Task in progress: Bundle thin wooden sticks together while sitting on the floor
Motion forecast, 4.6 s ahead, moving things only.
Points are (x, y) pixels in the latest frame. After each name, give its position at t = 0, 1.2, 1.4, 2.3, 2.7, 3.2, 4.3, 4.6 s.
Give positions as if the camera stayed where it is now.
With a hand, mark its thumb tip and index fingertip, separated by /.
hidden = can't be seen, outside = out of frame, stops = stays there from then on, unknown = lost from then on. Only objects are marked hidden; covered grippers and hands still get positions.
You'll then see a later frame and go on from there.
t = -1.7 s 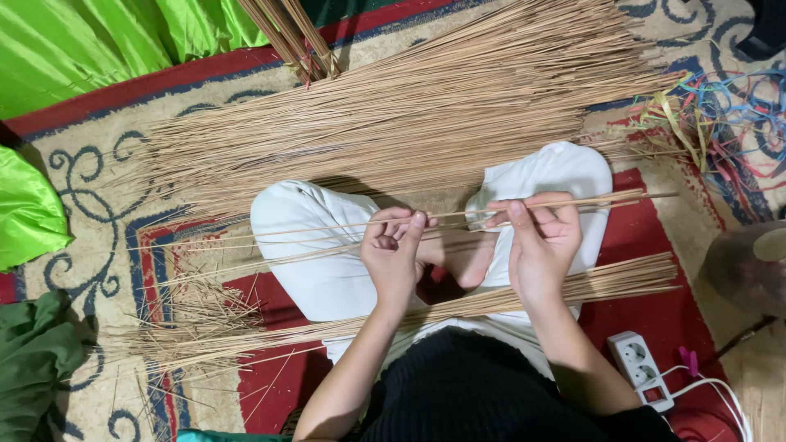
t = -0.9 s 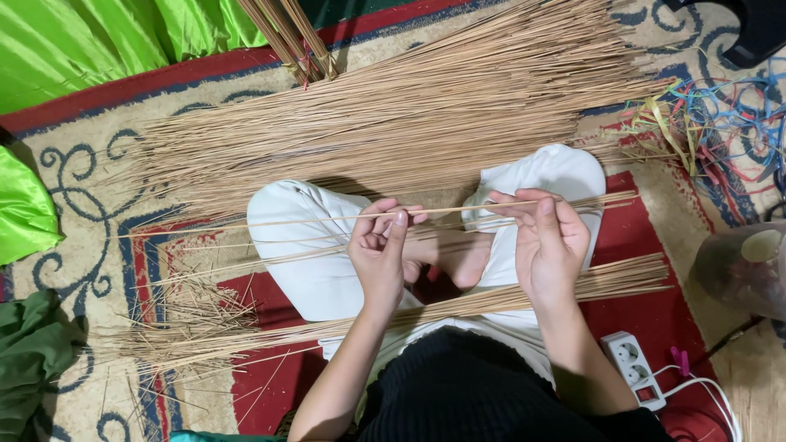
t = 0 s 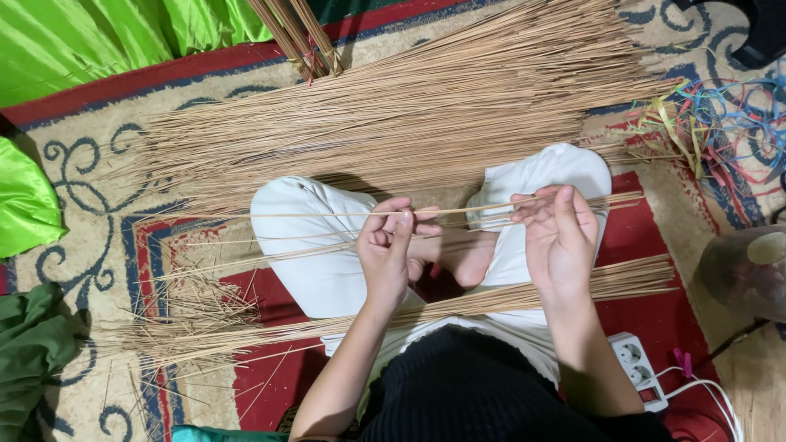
thin wooden stick: (344, 215) (436, 207) (422, 213) (427, 212) (427, 214) (460, 216) (435, 216) (439, 217)
left hand: (405, 213)/(407, 199) (418, 220)/(409, 208) (427, 222)/(413, 207) (421, 217)/(421, 208) (424, 223)/(415, 208) (425, 219)/(422, 216) (427, 227)/(414, 213) (434, 226)/(426, 214)
right hand: (567, 190)/(540, 192) (594, 184)/(587, 177) (582, 188)/(577, 182) (585, 187)/(580, 181) (584, 188)/(578, 182) (588, 192)/(583, 188) (586, 192)/(581, 185) (596, 191)/(592, 183)

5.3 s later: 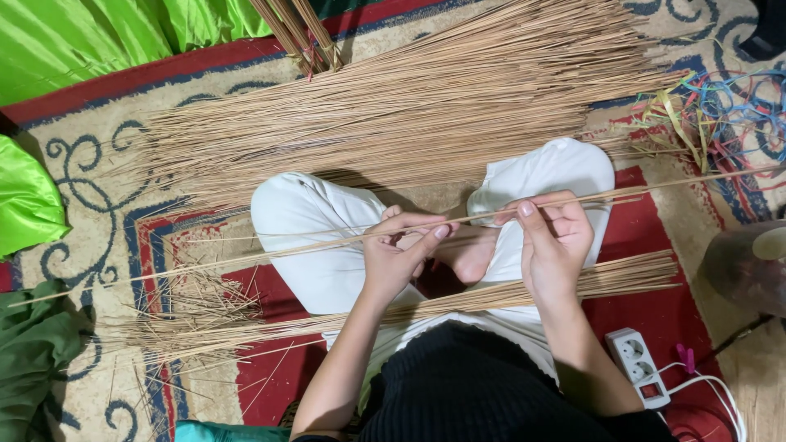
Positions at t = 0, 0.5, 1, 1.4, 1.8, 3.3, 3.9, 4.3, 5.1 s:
thin wooden stick: (461, 220) (477, 205) (440, 214) (446, 219) (460, 222) (461, 224) stops
left hand: (451, 227)/(445, 210) (421, 215)/(453, 230) (418, 222)/(417, 219) (426, 227)/(427, 225) (435, 232)/(437, 228) stops
right hand: (525, 205)/(533, 205) (538, 200)/(543, 199) (547, 195)/(554, 192) (530, 194)/(572, 185) (485, 213)/(507, 210) (478, 216)/(496, 216) (484, 218)/(499, 219) (480, 224)/(504, 226) (477, 226)/(503, 224)

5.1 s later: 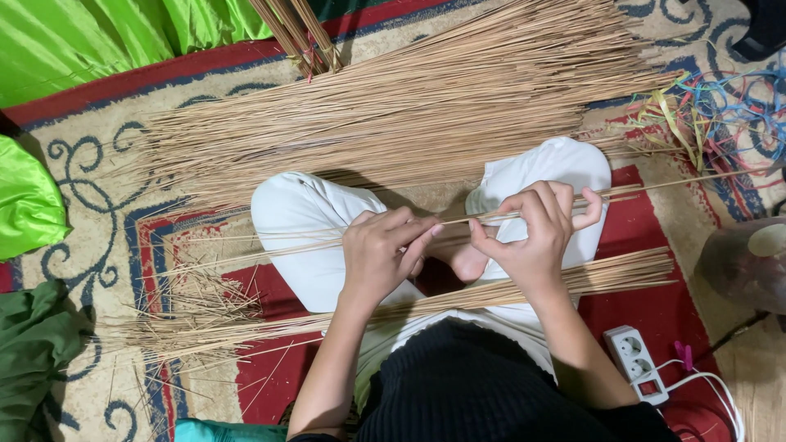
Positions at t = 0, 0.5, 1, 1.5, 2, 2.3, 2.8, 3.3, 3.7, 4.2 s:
thin wooden stick: (461, 221) (461, 219) (460, 219) (460, 217) (460, 217) (460, 217) (459, 216) (458, 216) (451, 216) (450, 204)
left hand: (435, 230)/(441, 222) (432, 229)/(437, 222) (432, 229)/(436, 221) (431, 228)/(434, 221) (428, 228)/(432, 221) (430, 229)/(435, 221) (429, 228)/(434, 220) (430, 229)/(435, 220) (425, 227)/(429, 222) (407, 217)/(408, 220)
right hand: (476, 219)/(501, 216) (483, 213)/(499, 215) (488, 210)/(500, 213) (479, 212)/(498, 211) (480, 211)/(494, 212) (475, 216)/(496, 214) (485, 210)/(495, 212) (475, 216)/(497, 213) (480, 210)/(489, 208) (525, 179)/(630, 162)

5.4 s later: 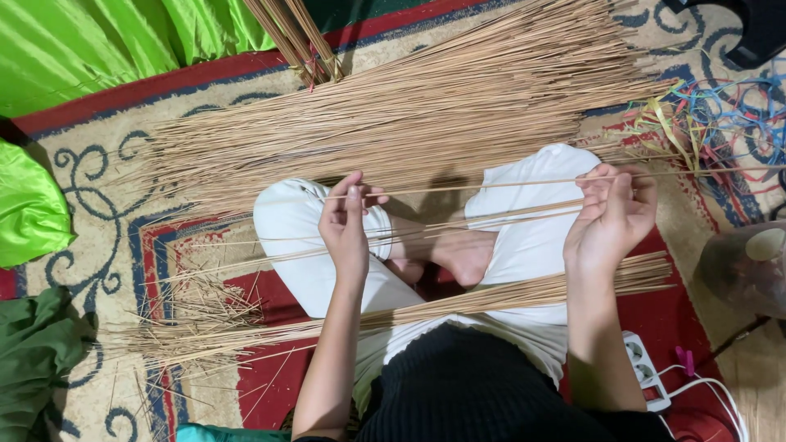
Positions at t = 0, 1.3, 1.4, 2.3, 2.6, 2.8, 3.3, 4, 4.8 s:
thin wooden stick: (479, 187) (479, 197) (480, 196) (480, 199) (479, 200) (472, 201) (467, 207) (475, 204) (472, 199)
left hand: (353, 191)/(360, 177) (392, 201)/(403, 198) (381, 198)/(393, 194) (362, 197)/(380, 196) (356, 198)/(370, 200) (356, 196)/(368, 198) (415, 208)/(422, 211) (418, 204)/(424, 206) (420, 210)/(419, 205)
right hand: (623, 173)/(624, 174) (540, 190)/(550, 188) (558, 187)/(571, 185) (548, 190)/(561, 186) (551, 196)/(564, 190) (555, 198)/(568, 190) (534, 196)/(545, 193) (503, 194)/(513, 195) (507, 190)/(522, 192)

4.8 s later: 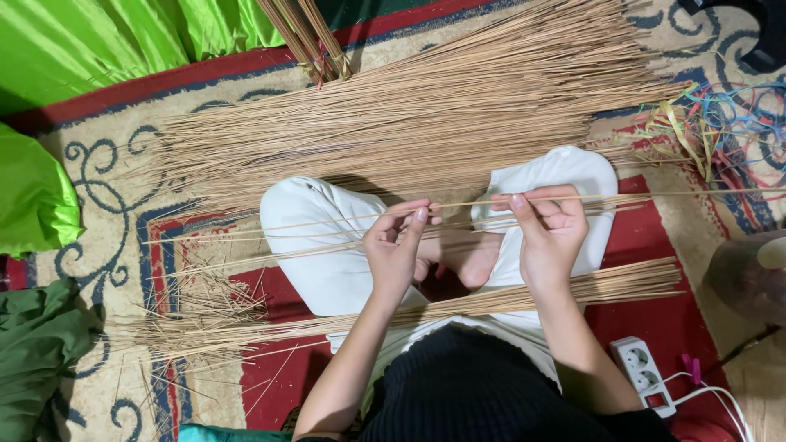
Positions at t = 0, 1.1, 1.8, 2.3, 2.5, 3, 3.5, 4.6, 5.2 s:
thin wooden stick: (479, 203) (458, 201) (429, 208) (415, 215) (409, 215) (380, 214) (361, 205) (374, 198) (379, 198)
left hand: (426, 213)/(426, 207) (404, 209)/(413, 197) (419, 214)/(420, 203) (426, 219)/(423, 208) (425, 218)/(425, 209) (409, 209)/(414, 210) (378, 202)/(386, 195) (375, 200)/(365, 181) (395, 201)/(386, 186)
right hand: (515, 194)/(530, 196) (521, 196)/(534, 184) (529, 194)/(541, 191) (512, 200)/(522, 196) (517, 199)/(525, 196) (520, 193)/(530, 190) (573, 183)/(575, 176) (549, 185)/(566, 177) (516, 200)/(521, 187)

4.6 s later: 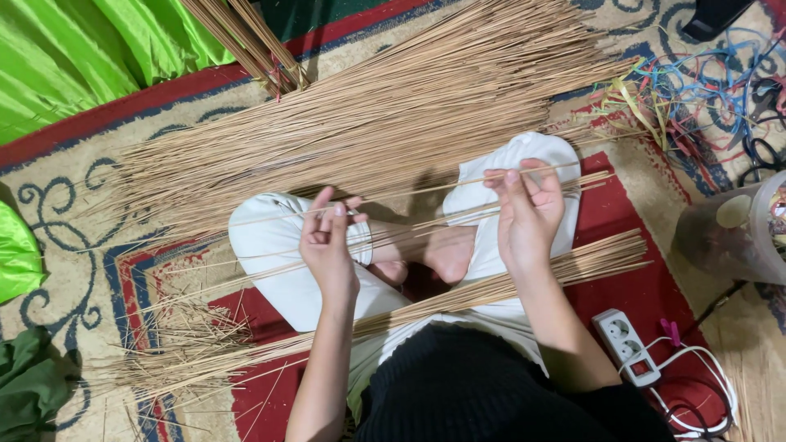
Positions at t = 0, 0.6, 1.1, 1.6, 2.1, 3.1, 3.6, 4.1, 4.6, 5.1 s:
thin wooden stick: (338, 205) (346, 204) (377, 236) (378, 236) (376, 236) hidden hidden hidden hidden hidden
thin wooden stick: hidden hidden hidden hidden hidden hidden (367, 136) (377, 163) (329, 210) (314, 210)
left hand: (340, 207)/(328, 189) (363, 205)/(352, 192) (361, 243)/(359, 239) (366, 244)/(363, 241) (365, 249)/(363, 239) (354, 177)/(358, 165) (356, 142)/(347, 136) (324, 172)/(305, 172) (372, 198)/(347, 181) (338, 201)/(313, 183)
right hand: (509, 172)/(524, 162) (483, 190)/(486, 177) (493, 210)/(486, 202) (495, 213)/(488, 204) (489, 208)/(484, 200) (454, 141)/(452, 149) (465, 115)/(459, 109) (573, 123)/(604, 130) (486, 180)/(490, 179) (487, 184)/(481, 186)

